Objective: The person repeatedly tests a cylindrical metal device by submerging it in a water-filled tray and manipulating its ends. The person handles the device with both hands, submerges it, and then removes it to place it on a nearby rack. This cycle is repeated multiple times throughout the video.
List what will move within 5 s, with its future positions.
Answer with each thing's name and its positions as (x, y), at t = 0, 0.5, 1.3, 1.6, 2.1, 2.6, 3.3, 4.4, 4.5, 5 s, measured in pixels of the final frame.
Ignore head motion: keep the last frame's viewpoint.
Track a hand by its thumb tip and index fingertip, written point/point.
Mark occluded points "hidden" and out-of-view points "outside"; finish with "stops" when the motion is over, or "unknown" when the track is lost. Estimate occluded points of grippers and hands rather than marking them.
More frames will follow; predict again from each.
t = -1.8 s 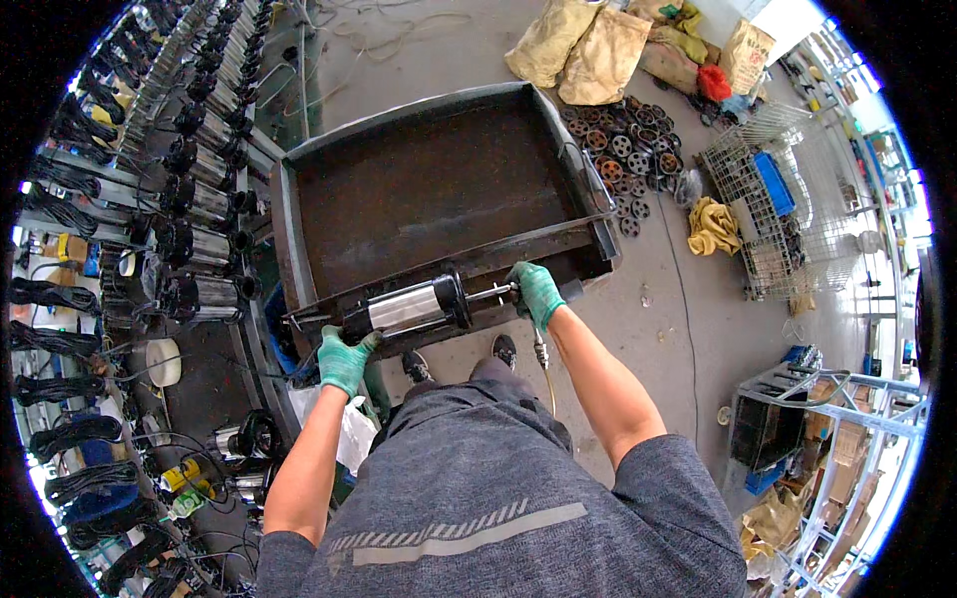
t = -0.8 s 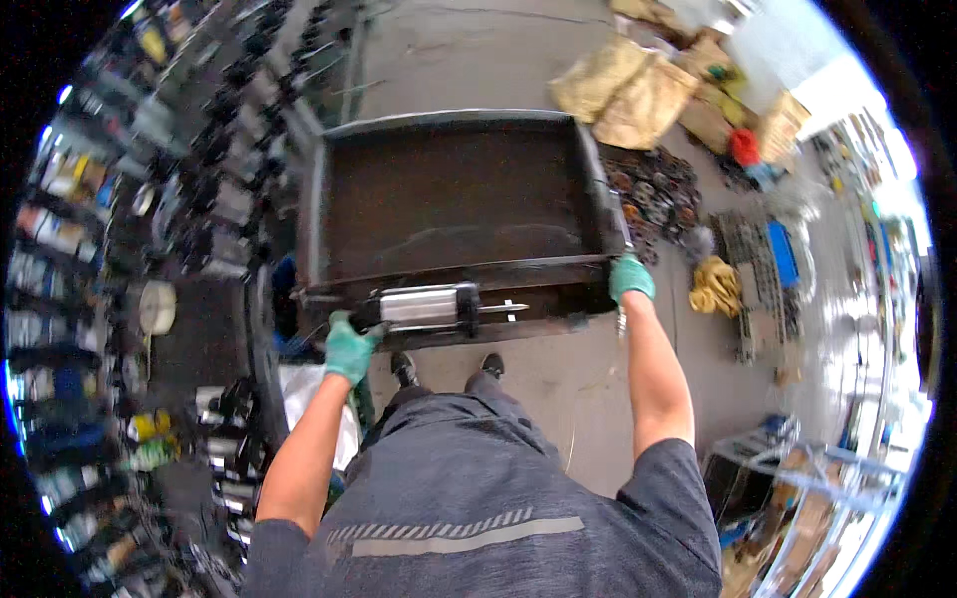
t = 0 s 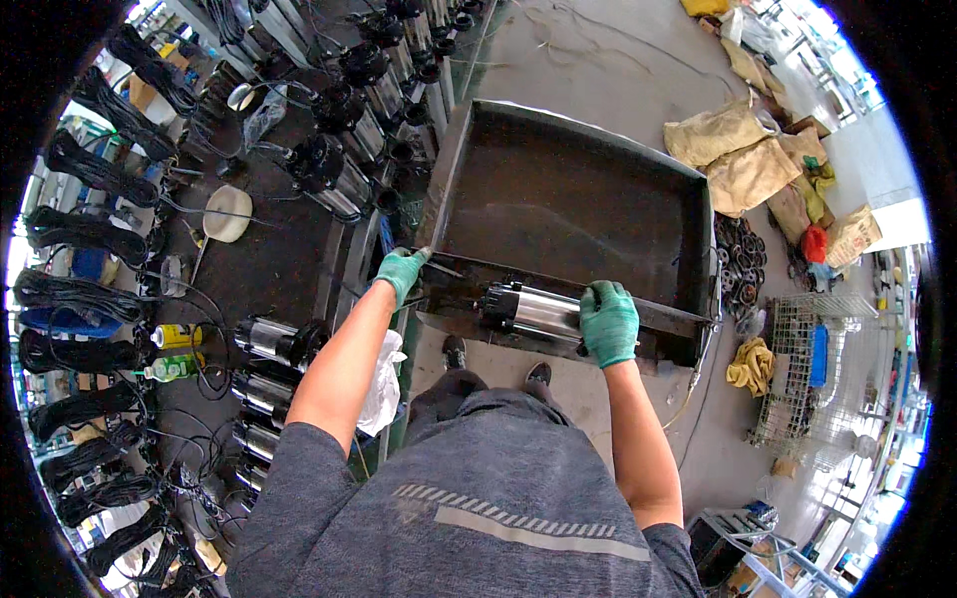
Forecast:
long metal T-shaped test fitting: (438, 266) (431, 282) (450, 296) (452, 295) (456, 295) (464, 299) (449, 294) stops
left hand: (429, 250)/(423, 259) (420, 276)/(420, 279) (436, 281)/(438, 293) (437, 286)/(444, 289) (445, 292)/(455, 283) (447, 294)/(445, 295) (442, 280)/(433, 295) (428, 291)/(432, 280) (430, 288)/(431, 276) (437, 287)/(437, 287)

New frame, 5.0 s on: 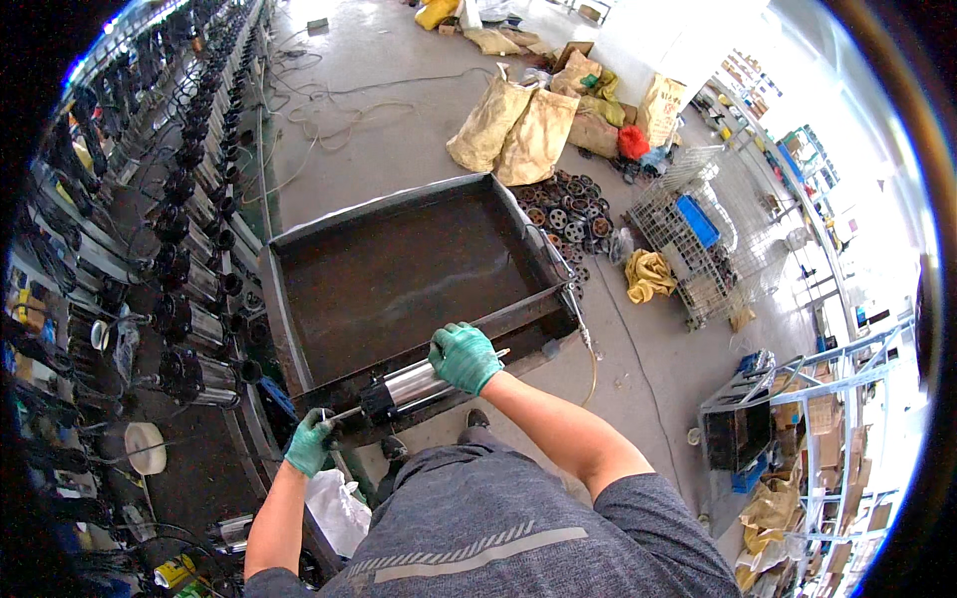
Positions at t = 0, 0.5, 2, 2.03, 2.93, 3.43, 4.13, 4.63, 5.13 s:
metal air nozzle with yellow hose: (579, 306) (579, 306) (579, 306) (579, 306) (550, 334) (365, 428) (315, 449) stops
left hand: (330, 416)/(331, 415) (337, 426)/(334, 415) (332, 431)/(324, 408) (331, 431)/(322, 408) (352, 428)/(331, 412) (332, 400)/(346, 400) (310, 415)/(320, 426) (317, 416)/(325, 427) (310, 416)/(317, 424)
right hand: (434, 347)/(441, 347) (434, 347)/(441, 347) (434, 347)/(440, 348) (432, 347)/(438, 348) (541, 327)/(539, 326) (423, 442)/(408, 424) (446, 347)/(443, 345) stops

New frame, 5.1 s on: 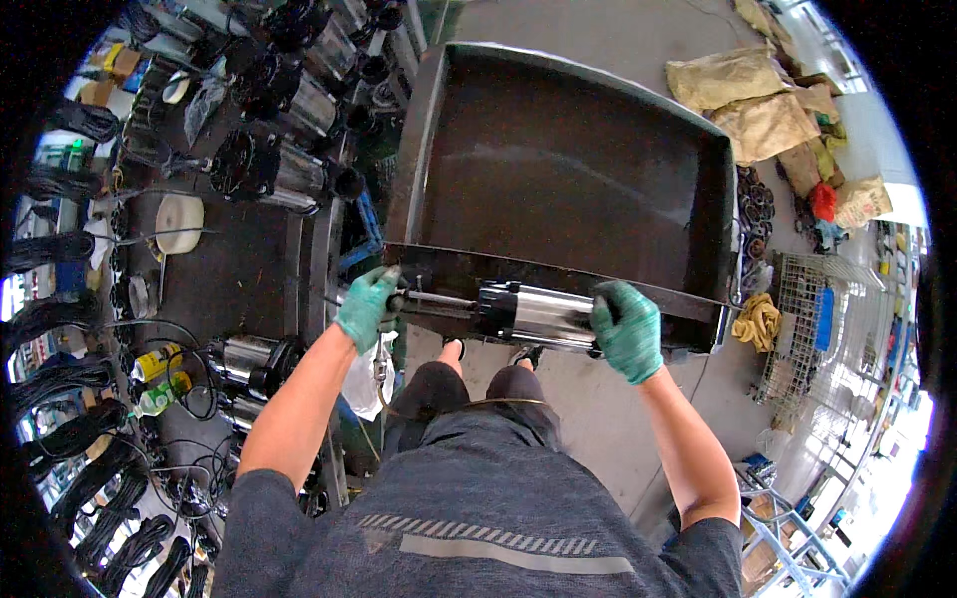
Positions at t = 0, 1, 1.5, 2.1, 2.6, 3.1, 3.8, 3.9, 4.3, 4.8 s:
steel cylindrical pump motor with black ends and cable: (553, 317) (558, 316) (558, 316) (619, 288) (615, 212) (582, 199) (567, 203) stops
metal air nozzle with yellow hose: (383, 318) (715, 334) (720, 350) stops
long metal T-shaped test fitting: (434, 298) (434, 298) (434, 298) (484, 253) (534, 190) (503, 178) (496, 183) stops
left hand: (396, 267)/(398, 279) (491, 319)/(490, 305) (361, 318)/(344, 296) (357, 316)/(346, 307) (465, 221)/(461, 213) (458, 212)/(444, 222) (449, 208)/(434, 218) stops
right hand: (600, 300)/(600, 292) (699, 366)/(705, 364) (674, 338)/(685, 321) (681, 288)/(677, 280) (652, 214)/(655, 194) (618, 201)/(622, 182) (702, 256)/(703, 258) (701, 254)/(701, 260) stops

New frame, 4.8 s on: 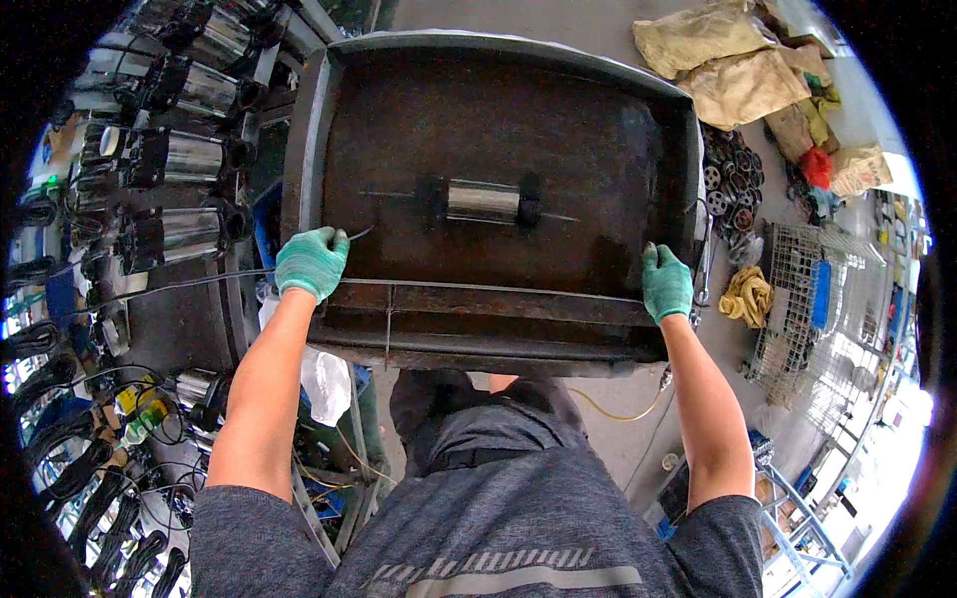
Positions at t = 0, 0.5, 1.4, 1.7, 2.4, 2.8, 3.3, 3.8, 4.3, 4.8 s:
steel cylindrical pump motor with black ends and cable: (481, 202) (481, 202) (481, 202) (481, 202) (481, 202) (481, 202) (481, 202) (481, 202) (481, 202) (502, 203)

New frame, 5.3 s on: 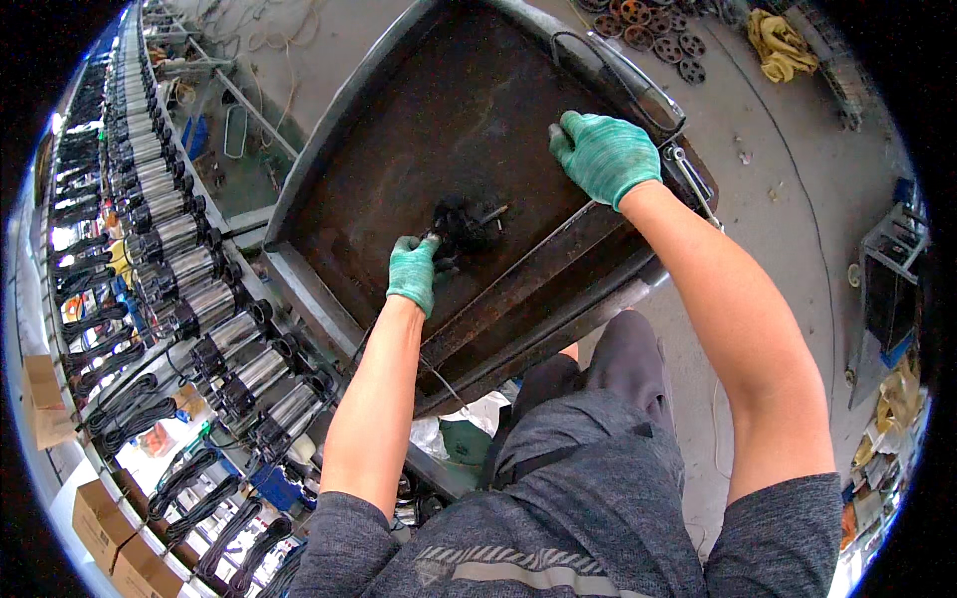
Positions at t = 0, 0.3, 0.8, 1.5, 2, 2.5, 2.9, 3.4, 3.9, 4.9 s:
steel cylindrical pump motor with black ends and cable: (453, 232) (442, 242) (444, 248) (400, 288) (391, 404) (465, 379) (470, 375) (481, 359) (487, 351) (483, 350)
long metal T-shaped test fitting: hidden hidden hidden hidden (343, 437) (409, 426) (424, 394) (441, 363) stops
short metal T-shaped test fitting: (492, 217) (483, 228) (487, 235) (453, 287) (448, 385) (543, 336) (545, 339) (569, 321) (577, 317) (570, 314)
left hand: (436, 231)/(429, 237) (429, 247)/(420, 252) (430, 253)/(418, 261) (383, 313)/(368, 324) (413, 409)/(391, 422) (531, 370)/(505, 372) (395, 405)/(378, 400) (415, 377)/(419, 367) (437, 393)/(422, 379) (413, 372)/(423, 367)
right hand: (559, 129)/(574, 133) (560, 129)/(576, 133) (561, 131)/(576, 132) (554, 134)/(572, 128) (483, 336)/(476, 318) (564, 302)/(555, 296) (532, 306)/(523, 285) (494, 321)/(487, 308) (489, 316)/(490, 302) (485, 314)/(490, 300)

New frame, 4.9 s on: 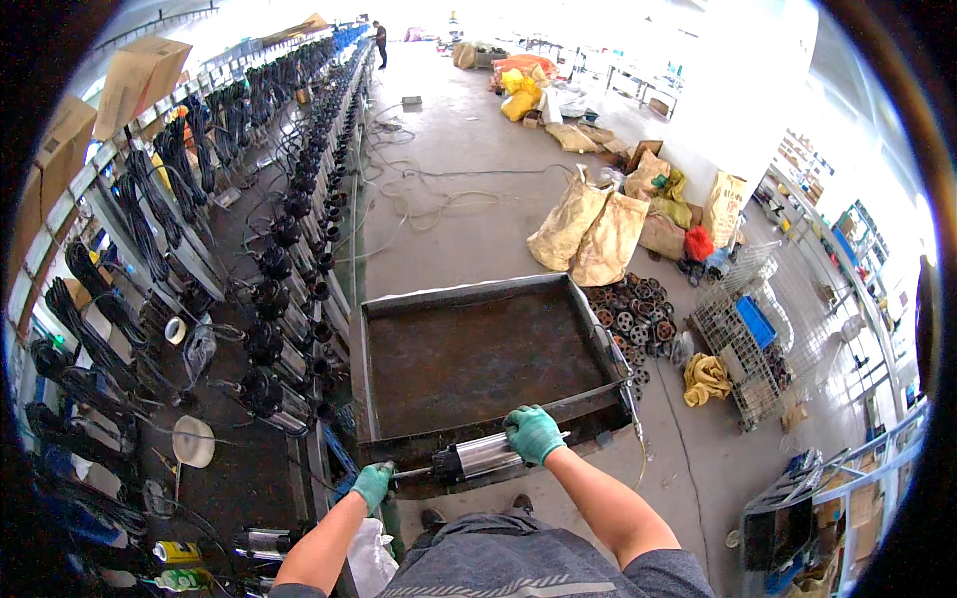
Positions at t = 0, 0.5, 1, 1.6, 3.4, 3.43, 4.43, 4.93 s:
long metal T-shaped test fitting: (408, 474) (410, 472) (413, 474) (403, 468) (378, 451) stops
short metal T-shaped test fitting: (565, 434) hidden hidden hidden (545, 441) (542, 442) (547, 439) (555, 436)
left hand: (393, 464)/(396, 469) (396, 471)/(397, 473) (398, 465)/(400, 467) (378, 456)/(385, 473) (455, 484)/(435, 453) (456, 484)/(436, 453) (456, 483)/(435, 453) (350, 486)/(359, 485)
right hand: (510, 426)/(511, 424) (512, 430)/(512, 425) (519, 423)/(516, 421) (517, 423)/(515, 420) (555, 446)/(553, 445) (556, 444)/(555, 442) (552, 450)/(542, 446) (555, 433)/(544, 425)

